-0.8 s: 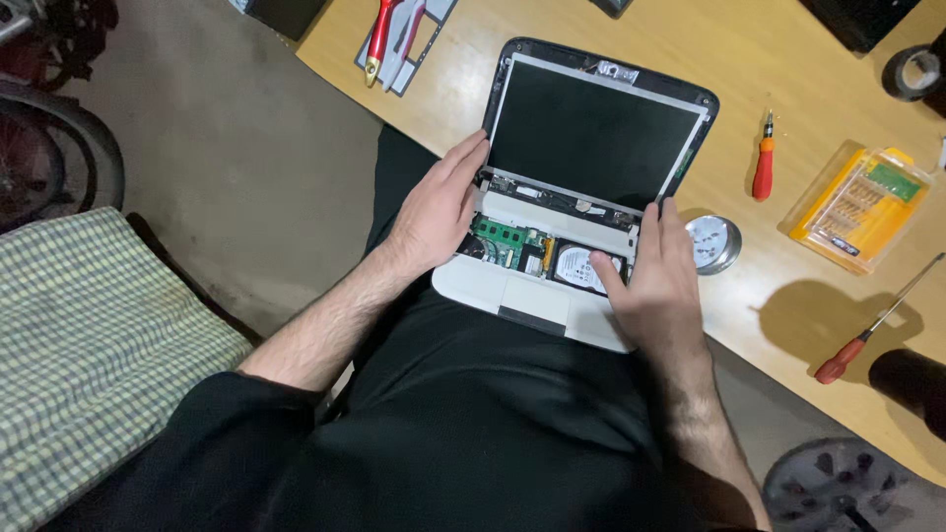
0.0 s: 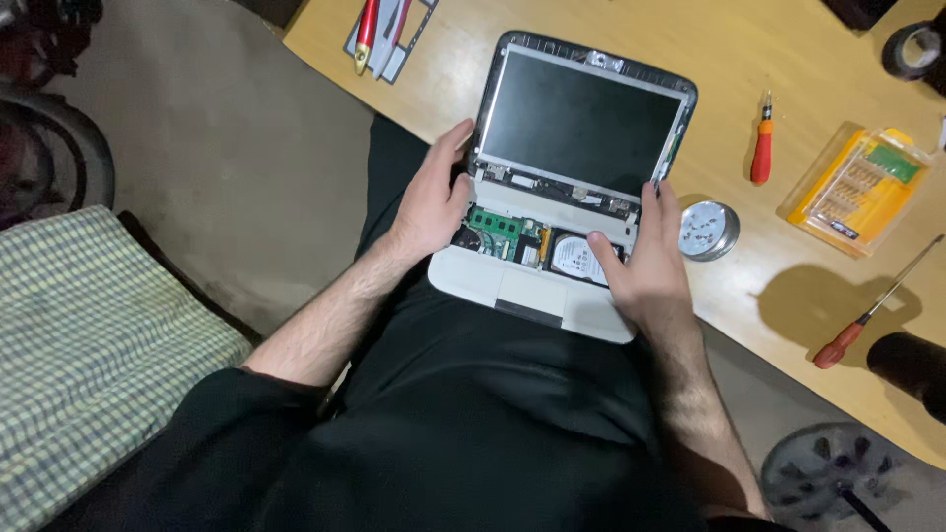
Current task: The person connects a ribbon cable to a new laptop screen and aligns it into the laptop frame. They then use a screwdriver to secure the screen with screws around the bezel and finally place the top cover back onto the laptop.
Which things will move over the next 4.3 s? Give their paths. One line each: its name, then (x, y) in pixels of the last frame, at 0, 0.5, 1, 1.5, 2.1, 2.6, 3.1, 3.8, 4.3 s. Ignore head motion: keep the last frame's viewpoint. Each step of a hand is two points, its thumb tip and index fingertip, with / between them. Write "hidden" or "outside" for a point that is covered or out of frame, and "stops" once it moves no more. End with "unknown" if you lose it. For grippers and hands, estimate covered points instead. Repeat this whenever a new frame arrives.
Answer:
small white laptop with exposed internals: (559, 197) (560, 195) (555, 189) (552, 193) (555, 187) (561, 190) (566, 169) stops
white plastic screen bezel: hidden hidden outside outside outside (648, 59) (603, 89) (573, 106) (586, 89)
left hand: (461, 185)/(469, 130) (469, 167)/(480, 140) (479, 157)/(490, 127) (474, 156)/(475, 118) (467, 152)/(470, 106) (486, 127)/(486, 152) (485, 97)/(492, 114) (484, 60)/(490, 63) (471, 28)/(488, 28)
right hand: (591, 241)/(648, 195) (603, 236)/(657, 200) (626, 190)/(665, 169) outside outside (631, 214)/(651, 180) (599, 233)/(614, 205) (587, 234)/(595, 202) (607, 213)/(612, 176)

